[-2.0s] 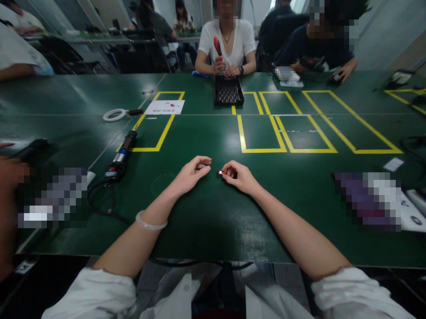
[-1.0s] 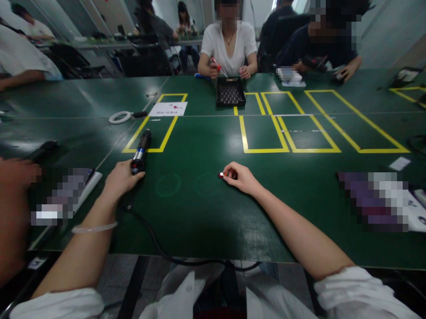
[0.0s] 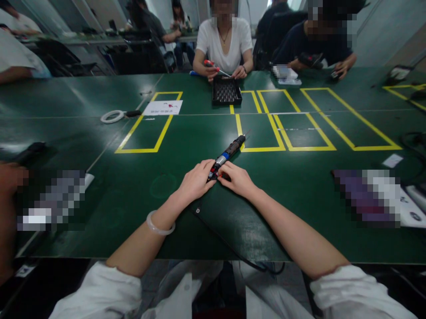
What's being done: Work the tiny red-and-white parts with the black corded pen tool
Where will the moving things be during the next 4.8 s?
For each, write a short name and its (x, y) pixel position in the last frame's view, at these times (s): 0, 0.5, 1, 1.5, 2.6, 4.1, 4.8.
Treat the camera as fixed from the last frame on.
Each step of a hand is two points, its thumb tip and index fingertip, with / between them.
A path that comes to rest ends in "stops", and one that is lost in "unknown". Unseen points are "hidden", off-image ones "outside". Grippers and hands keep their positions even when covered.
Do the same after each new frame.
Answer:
black corded pen tool with blue band: (223, 158) (223, 158) (224, 159) (222, 158) (123, 153) stops
left hand: (214, 180)/(218, 162) (219, 180)/(218, 162) (220, 177)/(219, 162) (216, 177)/(215, 161) (131, 168)/(117, 162) (177, 162)/(177, 160) (216, 179)/(219, 166)

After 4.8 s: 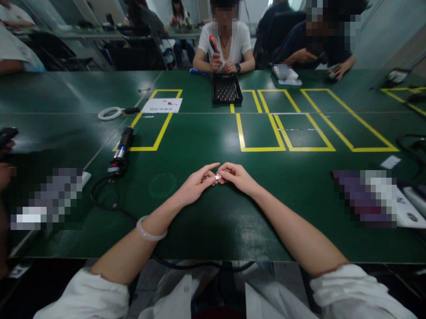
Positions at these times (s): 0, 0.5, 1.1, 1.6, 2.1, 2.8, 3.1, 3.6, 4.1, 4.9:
black corded pen tool with blue band: (121, 152) (121, 152) (121, 152) (121, 152) (121, 151) (193, 149) (224, 157) (224, 160) (223, 161) (218, 157)
left hand: (217, 178)/(220, 165) (214, 176)/(214, 175) (213, 178)/(213, 175) (182, 158)/(181, 151) (129, 167)/(118, 162) (192, 168)/(188, 153) (216, 176)/(218, 159) (216, 180)/(221, 161) (220, 181)/(221, 162) (213, 174)/(216, 157)

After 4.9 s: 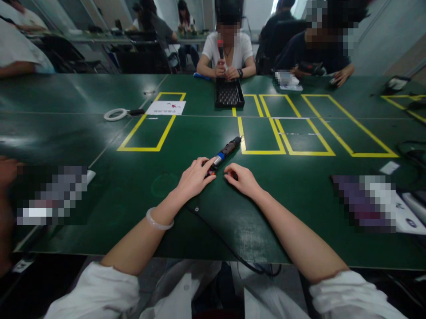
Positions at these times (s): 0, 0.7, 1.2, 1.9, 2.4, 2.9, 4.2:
black corded pen tool with blue band: (219, 159) (147, 152) (120, 155) stops
left hand: (214, 176)/(217, 159) (146, 168)/(139, 155) (122, 169)/(111, 163) (201, 165)/(203, 160) (217, 171)/(220, 173) (220, 179)/(218, 177) (219, 178)/(217, 174)

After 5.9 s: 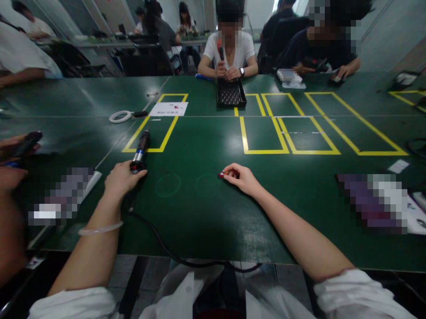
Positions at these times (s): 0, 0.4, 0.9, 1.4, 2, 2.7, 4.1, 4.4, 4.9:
black corded pen tool with blue band: (139, 154) (195, 153) (228, 161) (225, 162) (226, 162) (181, 159) (119, 161) stops
left hand: (150, 169)/(139, 164) (196, 171)/(190, 158) (219, 180)/(222, 164) (220, 183)/(222, 164) (223, 180)/(223, 165) (179, 176)/(175, 163) (130, 168)/(123, 168) (202, 164)/(206, 160) (227, 176)/(229, 165)

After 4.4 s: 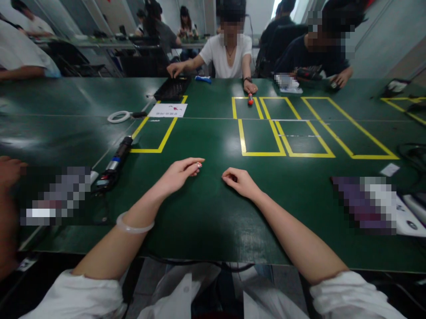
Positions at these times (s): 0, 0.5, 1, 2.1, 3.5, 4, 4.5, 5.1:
black corded pen tool with blue band: (114, 163) (114, 163) (114, 163) (114, 163) (114, 163) (118, 161) (138, 159) (221, 158)
left hand: (200, 165)/(204, 161) (224, 178)/(227, 166) (221, 173)/(221, 178) (221, 178)/(220, 174) (204, 164)/(205, 157) (122, 174)/(107, 173) (148, 174)/(135, 169) (210, 178)/(215, 160)

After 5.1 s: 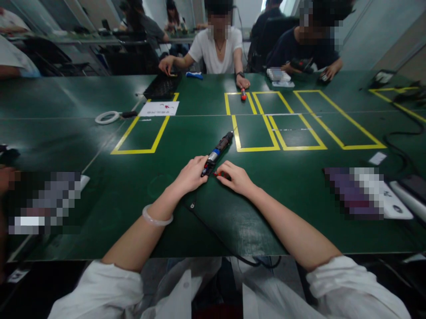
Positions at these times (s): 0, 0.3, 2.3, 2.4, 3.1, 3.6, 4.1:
black corded pen tool with blue band: (214, 155) (222, 159) (119, 166) (114, 167) (116, 164) stops
left hand: (205, 176)/(210, 158) (208, 180)/(218, 161) (119, 182)/(109, 172) (115, 182)/(105, 173) (144, 167)/(142, 164) (220, 171)/(222, 161) (219, 173)/(217, 173)

